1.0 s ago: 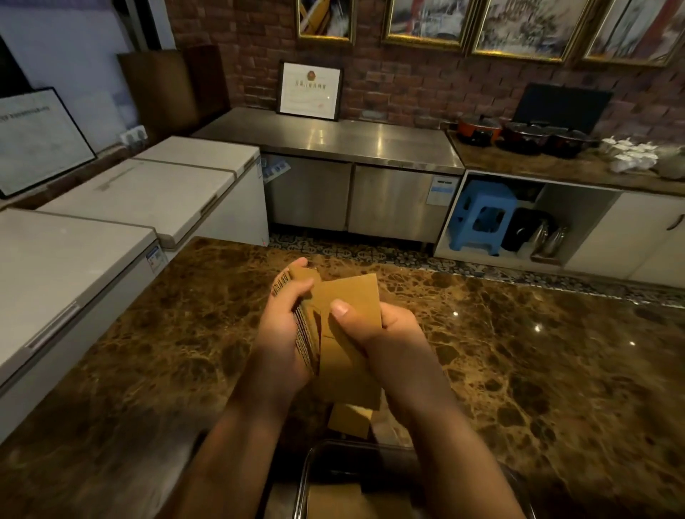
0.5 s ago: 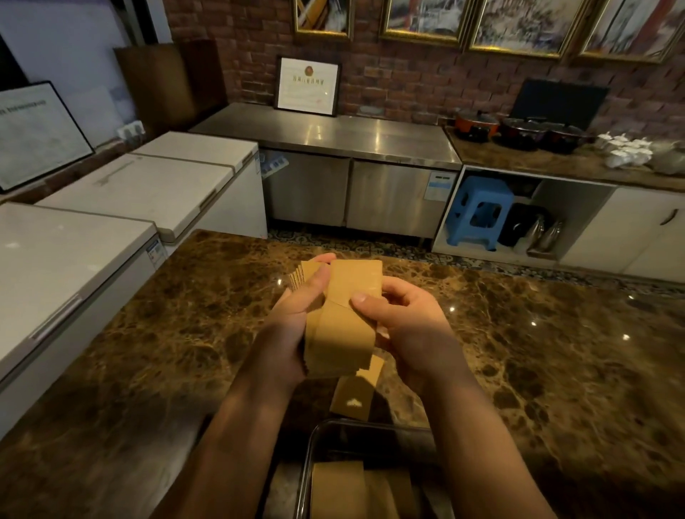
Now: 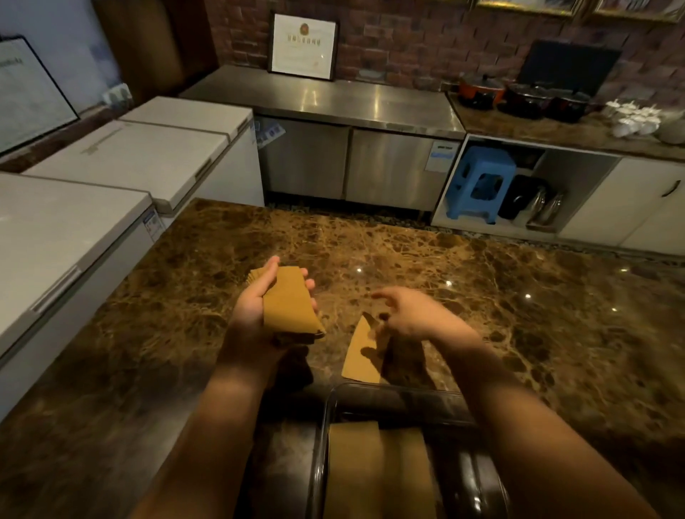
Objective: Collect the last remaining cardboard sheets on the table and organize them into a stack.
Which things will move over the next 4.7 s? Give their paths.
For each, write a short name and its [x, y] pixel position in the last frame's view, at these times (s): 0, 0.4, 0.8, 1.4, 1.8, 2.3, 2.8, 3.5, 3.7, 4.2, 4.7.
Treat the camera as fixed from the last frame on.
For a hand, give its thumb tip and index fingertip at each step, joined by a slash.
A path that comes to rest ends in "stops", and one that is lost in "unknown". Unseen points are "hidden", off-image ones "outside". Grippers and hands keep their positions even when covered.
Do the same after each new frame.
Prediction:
stack of brown cardboard sheets: [289, 304] [292, 309] [321, 299] [432, 301] [487, 278] [488, 271] [455, 286] [452, 292] [451, 297] [446, 296] [461, 266]
brown cardboard sheet: [366, 349] [371, 356] [445, 299] [599, 306] hidden hidden hidden hidden hidden hidden hidden
left hand: [282, 264]/[303, 255] [287, 268]/[295, 261] [321, 250]/[324, 242] [420, 245]/[436, 237] [486, 249]/[481, 217] [498, 259]/[462, 211] [433, 256]/[438, 269] [422, 250]/[431, 245] [426, 261]/[427, 255] [422, 270]/[425, 257] [461, 266]/[448, 249]
right hand: [368, 336]/[367, 289] [373, 376]/[370, 333] [420, 274]/[413, 266] [459, 344]/[468, 329] [546, 296]/[511, 262] [494, 291]/[496, 268] [453, 303]/[465, 277] [494, 271]/[481, 263] [494, 273]/[479, 266] [441, 297]/[471, 261] [459, 282]/[464, 261]

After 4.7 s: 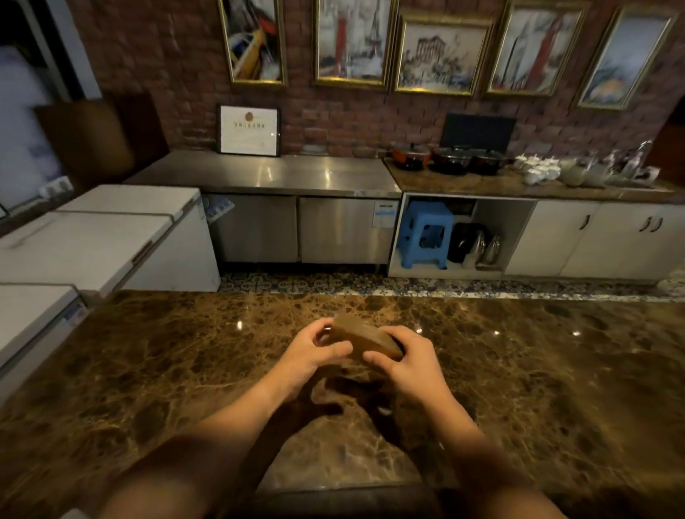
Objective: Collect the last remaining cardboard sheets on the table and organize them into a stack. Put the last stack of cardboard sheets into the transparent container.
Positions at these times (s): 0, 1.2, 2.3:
stack of brown cardboard sheets: [364, 338] [323, 504] outside
left hand: [357, 342]/[351, 322] outside/[314, 460] outside
right hand: [365, 354]/[370, 331] outside/[344, 449] outside

